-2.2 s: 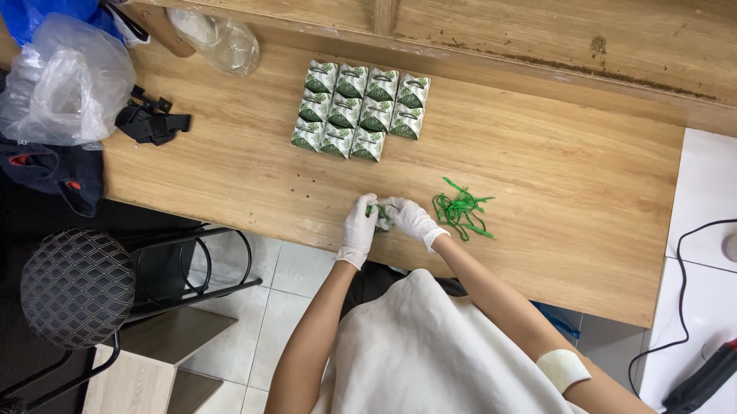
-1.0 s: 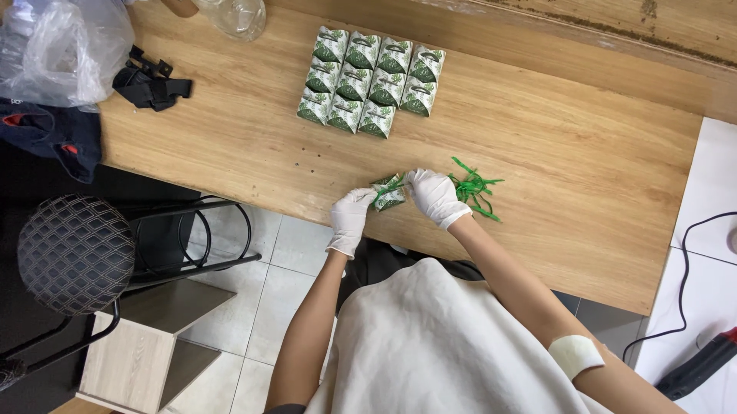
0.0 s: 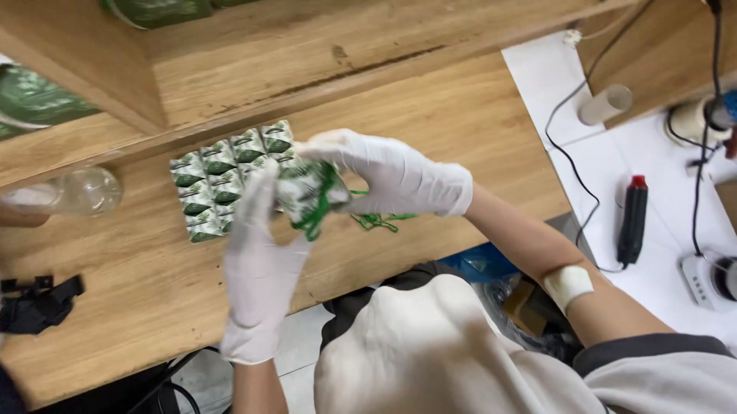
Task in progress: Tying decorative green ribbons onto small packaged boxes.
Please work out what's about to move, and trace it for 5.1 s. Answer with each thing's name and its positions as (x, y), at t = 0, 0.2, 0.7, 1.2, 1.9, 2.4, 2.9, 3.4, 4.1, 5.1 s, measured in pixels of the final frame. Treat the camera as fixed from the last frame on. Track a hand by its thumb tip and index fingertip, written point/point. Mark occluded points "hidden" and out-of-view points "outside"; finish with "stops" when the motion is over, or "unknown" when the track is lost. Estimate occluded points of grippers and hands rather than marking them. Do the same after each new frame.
leaf-patterned box with green bow: (309, 193) (223, 64) (188, 56) (174, 48) hidden hidden hidden hidden hidden hidden
small green and white leaf-patterned box: (255, 204) (255, 204) (255, 204) (255, 204) (255, 204) (255, 204) (255, 204) (255, 204) (282, 198) (320, 266)
thin green ribbon: hidden hidden hidden hidden hidden hidden (358, 186) (369, 176) (445, 201) (328, 253)
left hand: (314, 222)/(272, 169) (255, 138)/(181, 90) (274, 141)/(217, 104) (267, 129)/(198, 86) (347, 260)/(340, 254) (325, 277)/(318, 269) (317, 280)/(311, 273) (279, 250)/(271, 243) (274, 199)/(275, 190) (310, 283)/(298, 273)
right hand: (340, 212)/(302, 151) (285, 120)/outside (230, 91)/(227, 12) (219, 78)/outside (359, 202)/(360, 188) (341, 187)/(349, 186) (361, 176)/(359, 163) (403, 162)/(398, 156) (455, 171)/(450, 166) (332, 256)/(334, 248)

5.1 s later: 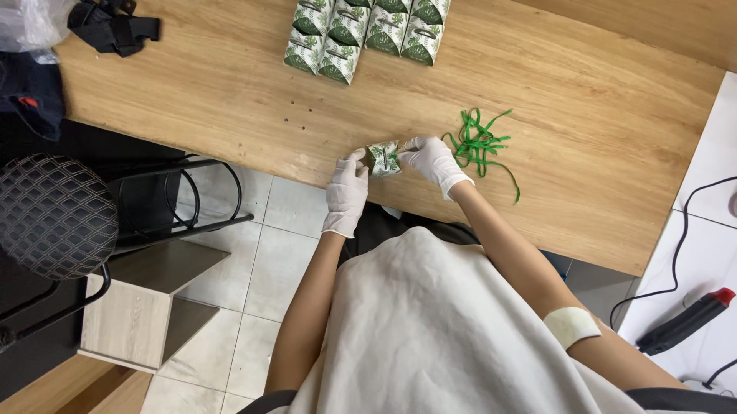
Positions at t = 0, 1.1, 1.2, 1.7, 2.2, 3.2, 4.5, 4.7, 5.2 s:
small green and white leaf-patterned box: (383, 159) (387, 173) (385, 174) (381, 161) (382, 161) (394, 161) (398, 161) (402, 164) (397, 180)
thin green ribbon: (397, 152) (405, 164) (405, 165) (392, 153) (393, 155) (399, 139) (391, 154) (398, 163) (394, 160)
left hand: (365, 167)/(361, 151) (381, 171)/(372, 168) (376, 169)/(368, 167) (326, 152)/(322, 151) (320, 149)/(317, 149) (397, 147)/(392, 135) (383, 149)/(385, 146) (388, 154)/(392, 150) (402, 183)/(400, 174)
right hand: (400, 156)/(405, 150) (414, 169)/(410, 154) (422, 167)/(420, 152) (454, 156)/(456, 150) (467, 148)/(476, 143) (420, 146)/(418, 130) (413, 153)/(410, 157) (419, 162)/(413, 164) (401, 159)/(392, 162)

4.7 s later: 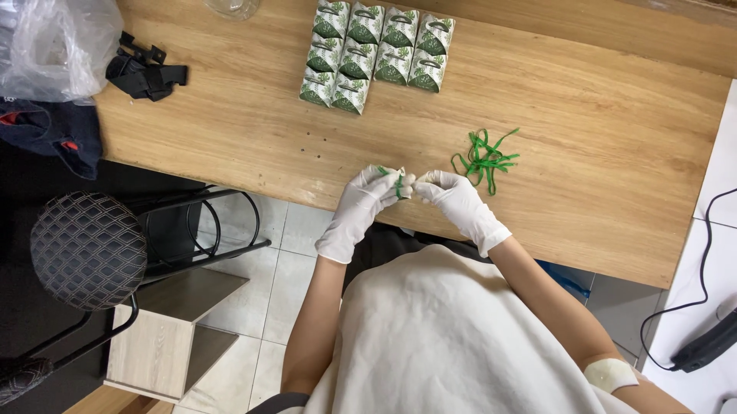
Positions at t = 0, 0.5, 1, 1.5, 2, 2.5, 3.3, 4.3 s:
small green and white leaf-patterned box: (402, 185) (397, 200) (382, 192) (382, 192) (382, 192) (380, 194) (394, 192) (395, 182)
thin green ribbon: (398, 184) (395, 182) (392, 180) (372, 194) (377, 198) (384, 194) (390, 181) (401, 172)
left hand: (388, 176)/(391, 172) (401, 203)/(399, 195) (344, 201)/(342, 200) (309, 221)/(308, 224) (319, 208)/(307, 206) (378, 210)/(370, 203) (387, 184)/(386, 179) (390, 177)/(396, 171)
right hand: (418, 182)/(413, 185) (401, 181)/(393, 183) (427, 156)/(421, 158) (452, 138)/(447, 142) (438, 162)/(447, 149) (398, 190)/(397, 182) (405, 178)/(402, 174) (407, 176)/(408, 173)

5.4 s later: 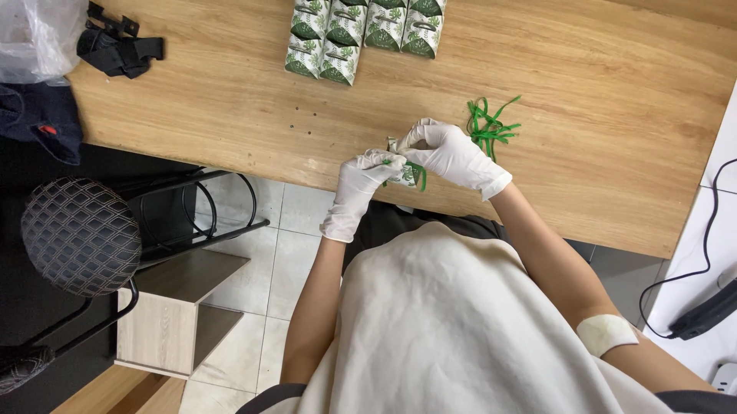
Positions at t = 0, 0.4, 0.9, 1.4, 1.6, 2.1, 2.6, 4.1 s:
small green and white leaf-patterned box: (402, 167) (390, 164) (390, 170) (390, 166) (382, 132) (389, 152) (394, 171) (395, 152)
thin green ribbon: (409, 164) (400, 161) (401, 168) (395, 154) (395, 153) (388, 153) (381, 156) (395, 151)
left hand: (400, 167)/(401, 161) (382, 152)/(379, 148) (381, 152)/(379, 149) (386, 156)/(381, 147) (389, 157)/(383, 147) (390, 158)/(383, 139) (384, 157)/(376, 139) (376, 150)/(374, 144)
right hand: (405, 155)/(402, 152) (397, 149)/(398, 145) (397, 155)/(397, 149) (406, 158)/(406, 151) (406, 163)/(407, 150) (390, 172)/(383, 129) (382, 176)/(384, 149) (416, 151)/(416, 146)

